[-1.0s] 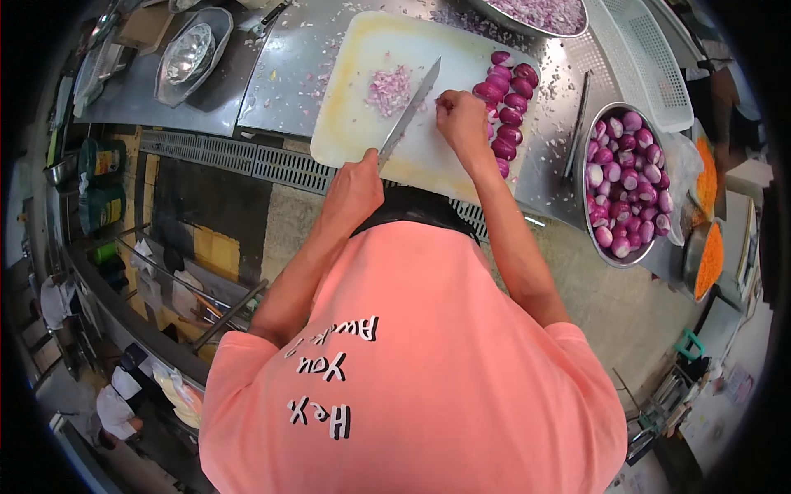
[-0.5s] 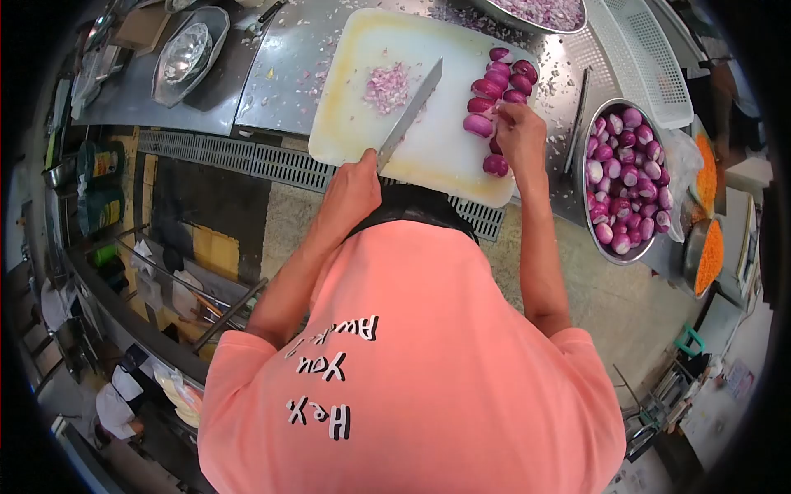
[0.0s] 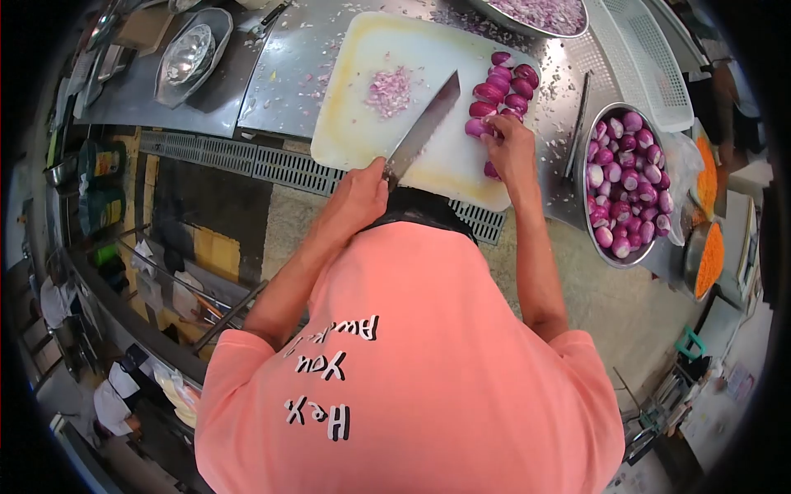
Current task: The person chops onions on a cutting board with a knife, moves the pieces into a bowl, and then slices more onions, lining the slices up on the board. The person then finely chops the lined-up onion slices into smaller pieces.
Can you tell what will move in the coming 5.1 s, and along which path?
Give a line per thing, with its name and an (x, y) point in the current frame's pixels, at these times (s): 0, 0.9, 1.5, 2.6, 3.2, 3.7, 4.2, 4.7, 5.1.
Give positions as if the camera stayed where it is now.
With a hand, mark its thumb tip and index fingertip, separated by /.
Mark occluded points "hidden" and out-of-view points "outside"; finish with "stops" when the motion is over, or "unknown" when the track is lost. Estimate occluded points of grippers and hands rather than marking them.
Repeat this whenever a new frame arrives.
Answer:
large steel kitchen knife: (420, 131) (395, 105) (404, 101) (421, 98) (426, 95) (430, 99) (432, 101) (434, 105) (425, 98)
peeled red onion half: (478, 127) (418, 103) (420, 103) (426, 102) (431, 105) (432, 107) (434, 108) (435, 110) (431, 104)
left hand: (383, 179)/(380, 165) (373, 154)/(366, 142) (377, 155)/(370, 140) (386, 154)/(382, 143) (380, 159)/(381, 143) (377, 160)/(381, 144) (377, 164)/(383, 146) (381, 160)/(387, 145) (374, 159)/(377, 146)
right hand: (487, 133)/(489, 117) (434, 104)/(422, 93) (436, 105)/(424, 91) (442, 104)/(432, 95) (438, 108)/(436, 100) stops

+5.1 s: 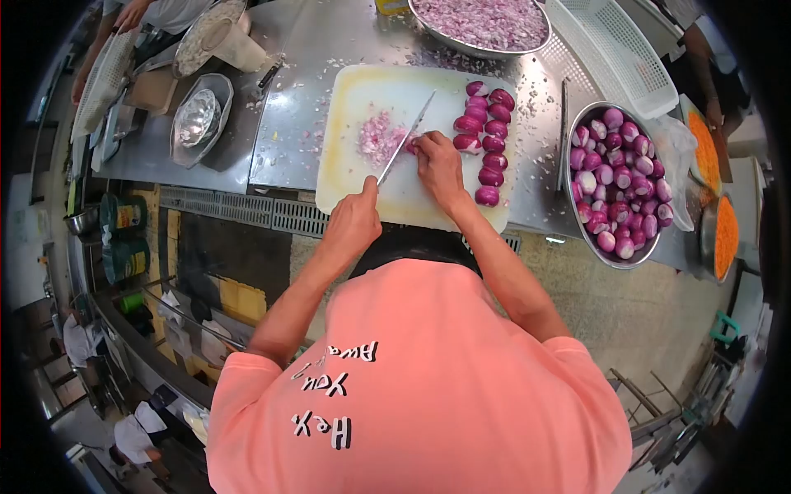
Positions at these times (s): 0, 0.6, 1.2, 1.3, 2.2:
large steel kitchen knife: (404, 142) (410, 140) (410, 134) (402, 133) (414, 125)
left hand: (367, 204)/(368, 192) (381, 195)/(380, 184) (383, 180)/(380, 170) (375, 185)/(372, 172) (395, 171)/(391, 158)

